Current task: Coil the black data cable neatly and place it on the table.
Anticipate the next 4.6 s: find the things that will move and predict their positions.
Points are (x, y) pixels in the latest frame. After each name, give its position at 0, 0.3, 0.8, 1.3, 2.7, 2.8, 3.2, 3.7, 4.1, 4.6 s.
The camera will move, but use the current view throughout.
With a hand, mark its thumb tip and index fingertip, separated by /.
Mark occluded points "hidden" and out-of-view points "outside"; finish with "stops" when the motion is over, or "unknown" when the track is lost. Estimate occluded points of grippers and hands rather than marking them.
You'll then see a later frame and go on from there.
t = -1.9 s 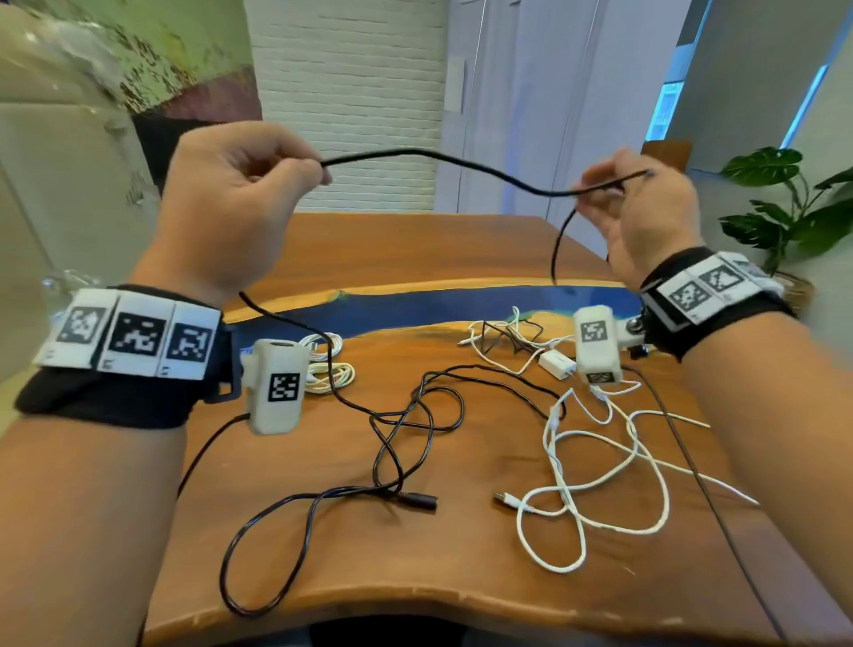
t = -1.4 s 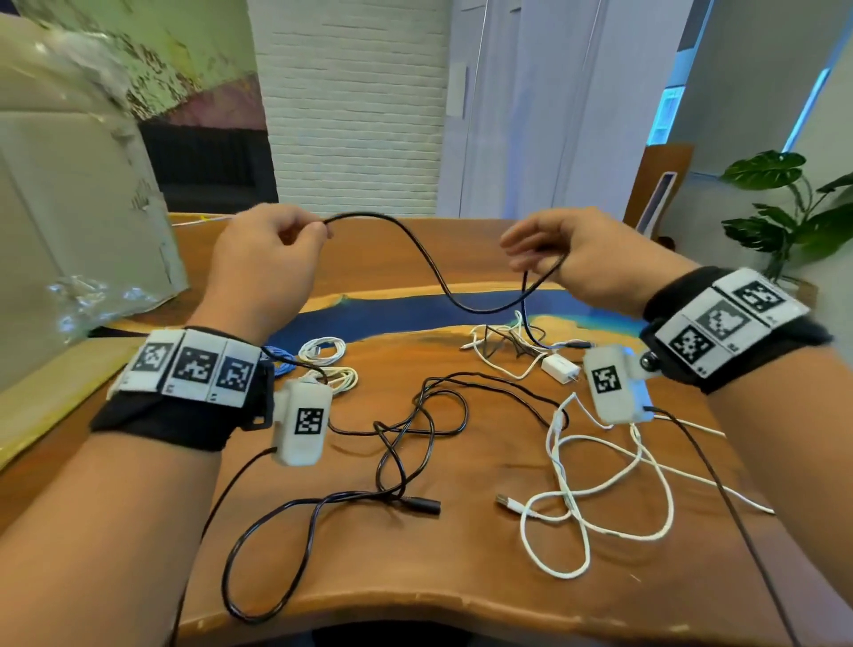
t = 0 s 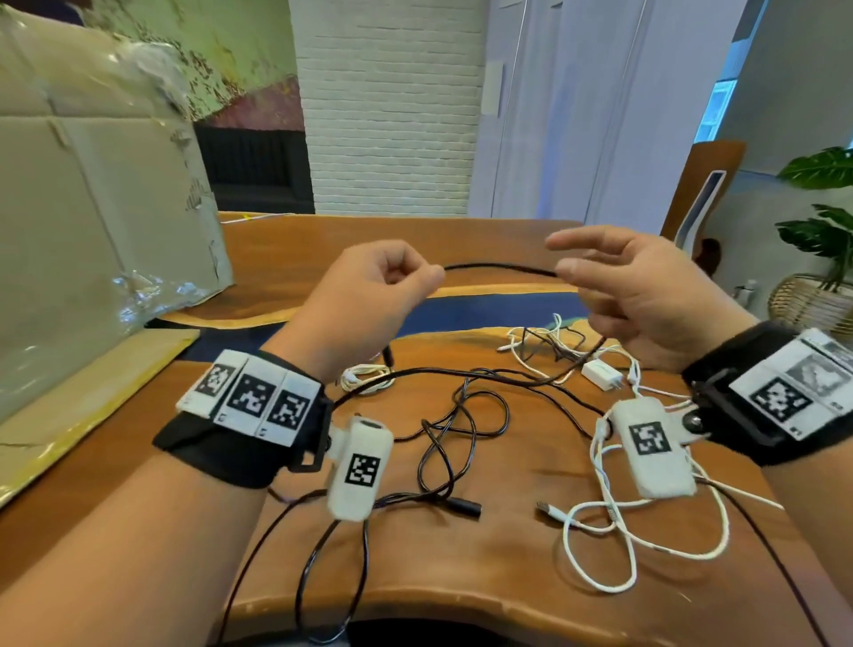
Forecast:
black data cable: (493, 265) (471, 297) (471, 243) (438, 290) (431, 386) (452, 393) (463, 324) (436, 352) (467, 338) (422, 301)
left hand: (436, 266)/(429, 295) (404, 279)/(399, 321) (452, 312)/(461, 336) (370, 252)/(407, 256) (410, 265)/(436, 250) (442, 304)/(460, 289) (419, 321)/(469, 346) (417, 283)/(445, 276) (447, 320)/(467, 329) (382, 258)/(421, 249)
right hand: (561, 268)/(549, 254) (533, 318)/(527, 328) (537, 225)/(524, 229) (495, 330)/(473, 328) (447, 403)/(424, 410) (470, 381)/(448, 381) (570, 321)/(547, 306) (435, 399)/(422, 427) (501, 332)/(499, 358) (476, 345)/(457, 365)

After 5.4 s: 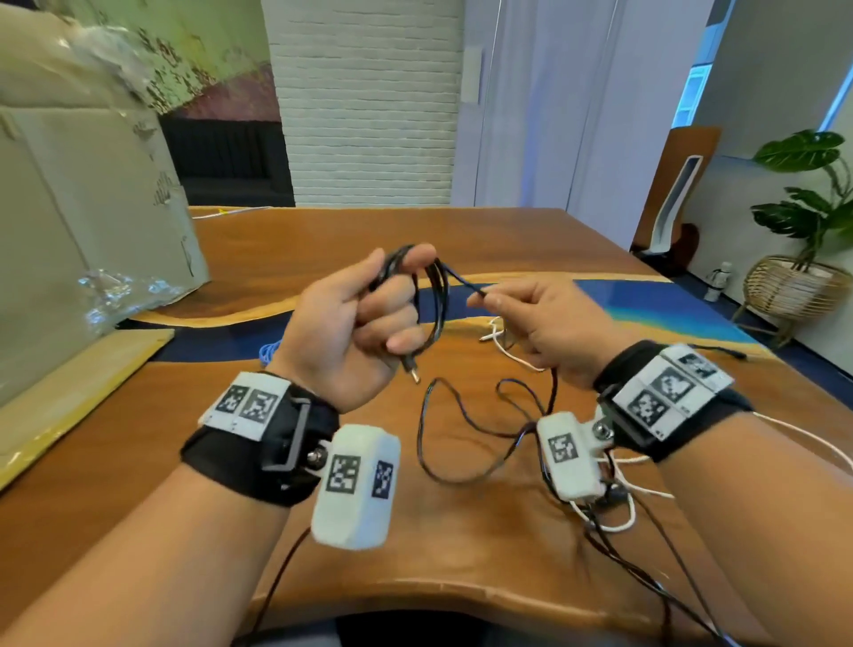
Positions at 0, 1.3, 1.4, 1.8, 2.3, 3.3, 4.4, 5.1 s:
black data cable: (437, 293) (395, 255) (428, 279) (446, 331) (461, 370) (472, 403) (344, 300) (325, 301)
left hand: (389, 252)/(434, 258) (405, 251)/(421, 252) (443, 286)/(452, 294) (469, 339)/(436, 368) (488, 384)/(456, 405) (492, 413)/(471, 435) (338, 275)/(330, 298) (313, 266)/(310, 290)
right hand: (490, 295)/(471, 307) (417, 375)/(438, 405) (447, 366)/(475, 383) (463, 337)/(473, 352) (550, 201)/(550, 254) (591, 188)/(575, 216) (630, 265)/(624, 248) (541, 319)/(535, 313)

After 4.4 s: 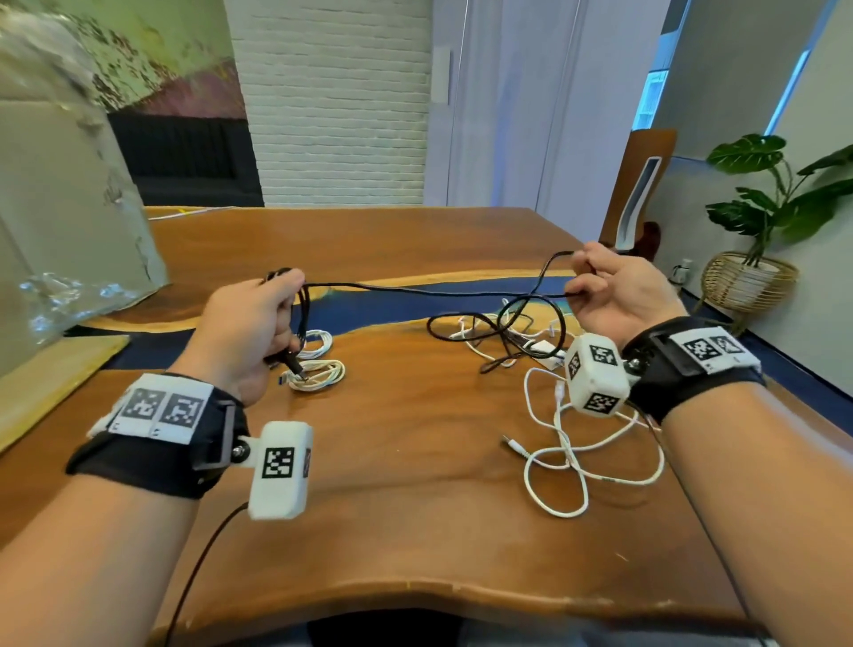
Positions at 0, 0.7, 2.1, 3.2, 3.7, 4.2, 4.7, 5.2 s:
black data cable: (304, 300) (285, 301) (310, 330) (344, 329) (388, 327) (350, 314) (385, 342) (394, 334)
left hand: (297, 275)/(288, 298) (270, 266)/(267, 290) (327, 325)/(314, 353) (357, 314)/(353, 347) (359, 277)/(363, 315) (326, 257)/(362, 251) (403, 315)/(403, 365) (362, 302)/(381, 314)
right hand: (586, 261)/(581, 244) (504, 315)/(498, 310) (556, 305)/(548, 303) (508, 257)/(502, 264) (409, 306)/(405, 321) (392, 352)/(374, 367) (402, 328)/(422, 345) (430, 310)/(404, 305)

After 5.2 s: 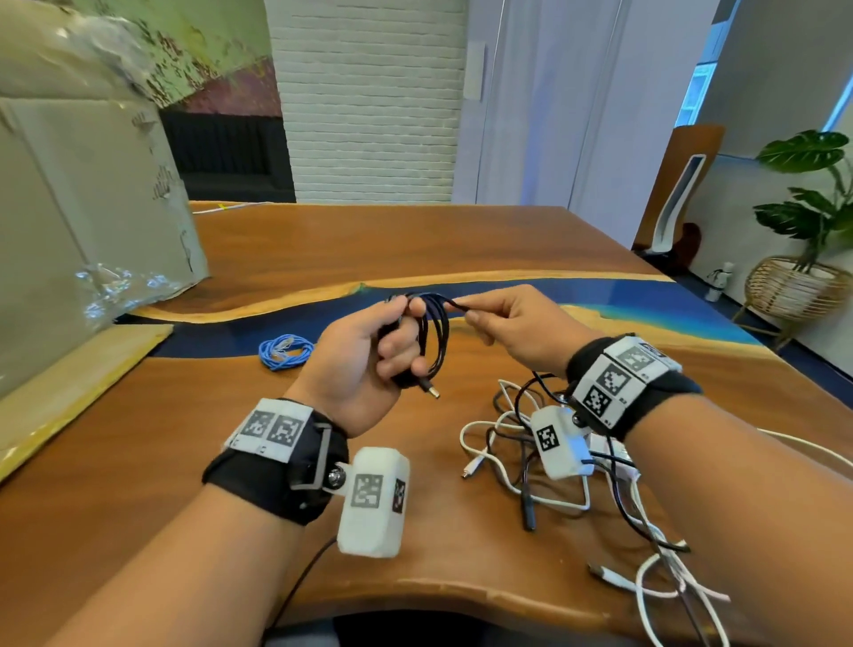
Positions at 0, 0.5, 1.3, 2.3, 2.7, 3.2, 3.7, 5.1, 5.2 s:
black data cable: (433, 334) (415, 273) (432, 277) (420, 218) (345, 253) (289, 269) (357, 261) (354, 273) (369, 268)
left hand: (404, 301)/(423, 313) (430, 269)/(437, 273) (446, 277)/(431, 288) (437, 211)/(423, 238) (359, 246)/(355, 267) (306, 264)/(297, 279) (367, 252)/(373, 267) (365, 276)/(356, 298) (378, 268)/(381, 290)
right hand: (469, 311)/(443, 305) (429, 362)/(427, 370) (526, 333)/(535, 261) (470, 308)/(474, 273) (578, 215)/(580, 211) (619, 274)/(615, 268) (537, 204)/(500, 209) (534, 328)/(516, 322) (505, 344)/(497, 311)

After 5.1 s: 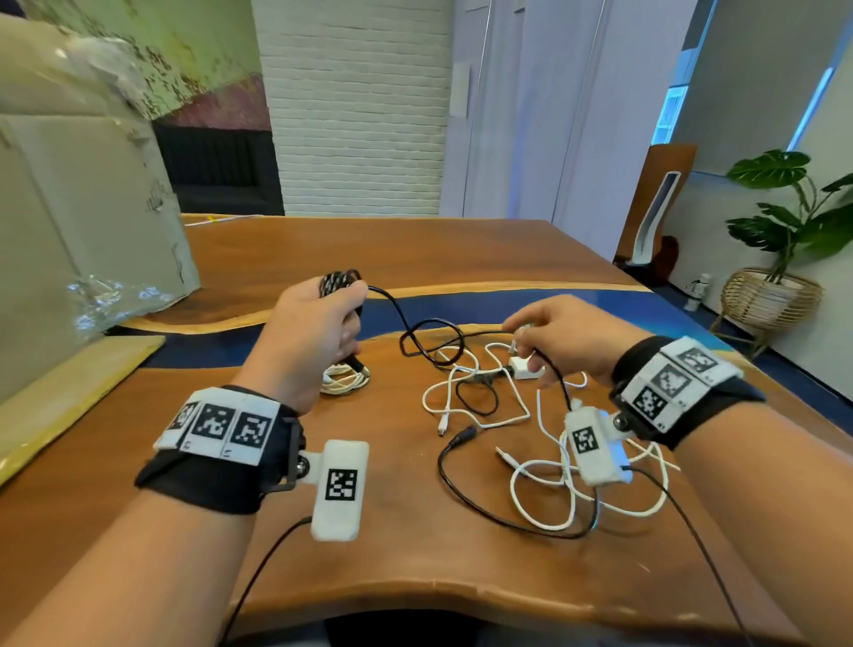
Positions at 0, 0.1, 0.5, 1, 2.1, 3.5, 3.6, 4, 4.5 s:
black data cable: (349, 284) (364, 279) (377, 261) (379, 327) (399, 287) (404, 331) (399, 324) (409, 254) (401, 312)
left hand: (360, 286)/(352, 307) (372, 279)/(376, 300) (383, 255)/(395, 275) (339, 271)/(365, 307) (359, 248)/(409, 243) (407, 291)/(393, 336) (378, 267)/(379, 316) (357, 191)/(377, 236) (367, 269)/(375, 302)
right hand: (519, 335)/(502, 330) (493, 351)/(484, 319) (419, 319)/(402, 336) (517, 275)/(502, 294) (453, 292)/(443, 320) (541, 273)/(532, 233) (542, 263)/(522, 229) (459, 278)/(451, 273) (382, 341)/(387, 350)

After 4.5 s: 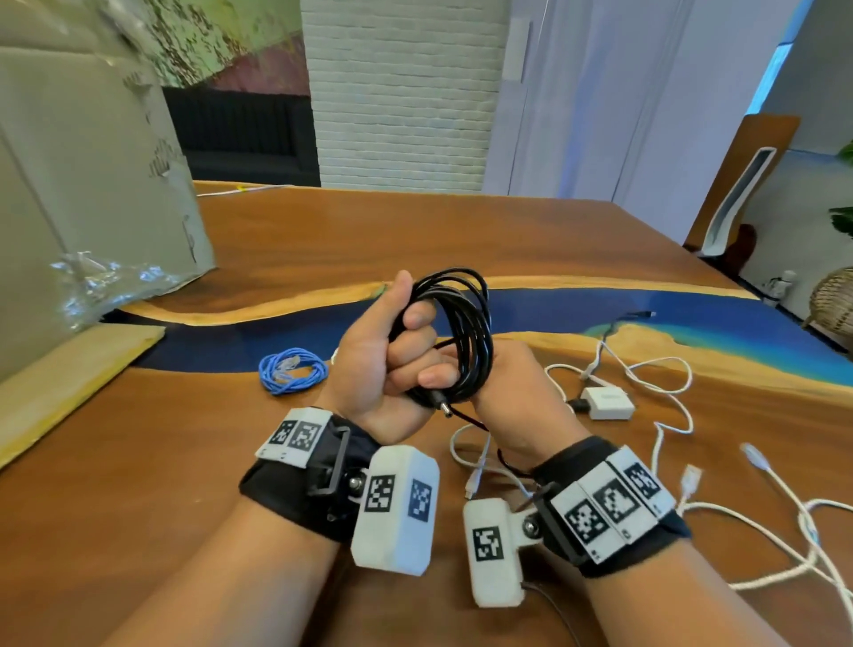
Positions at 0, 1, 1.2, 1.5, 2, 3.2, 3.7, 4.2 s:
black data cable: (453, 334) (467, 367) (466, 370) (466, 380) (454, 364) (453, 377) (432, 352) (438, 352)
left hand: (408, 270)/(418, 322) (436, 313)/(442, 369) (437, 317)/(443, 371) (446, 328)/(469, 371) (422, 317)/(439, 350) (424, 319)/(445, 354) (393, 306)/(420, 330) (396, 307)/(425, 330)
right hand: (422, 370)/(428, 380) (463, 365)/(481, 388) (463, 368)/(503, 365) (462, 365)/(485, 335) (469, 395)/(487, 346) (661, 288)/(676, 233) (677, 314)/(683, 295) (564, 327)/(567, 297)

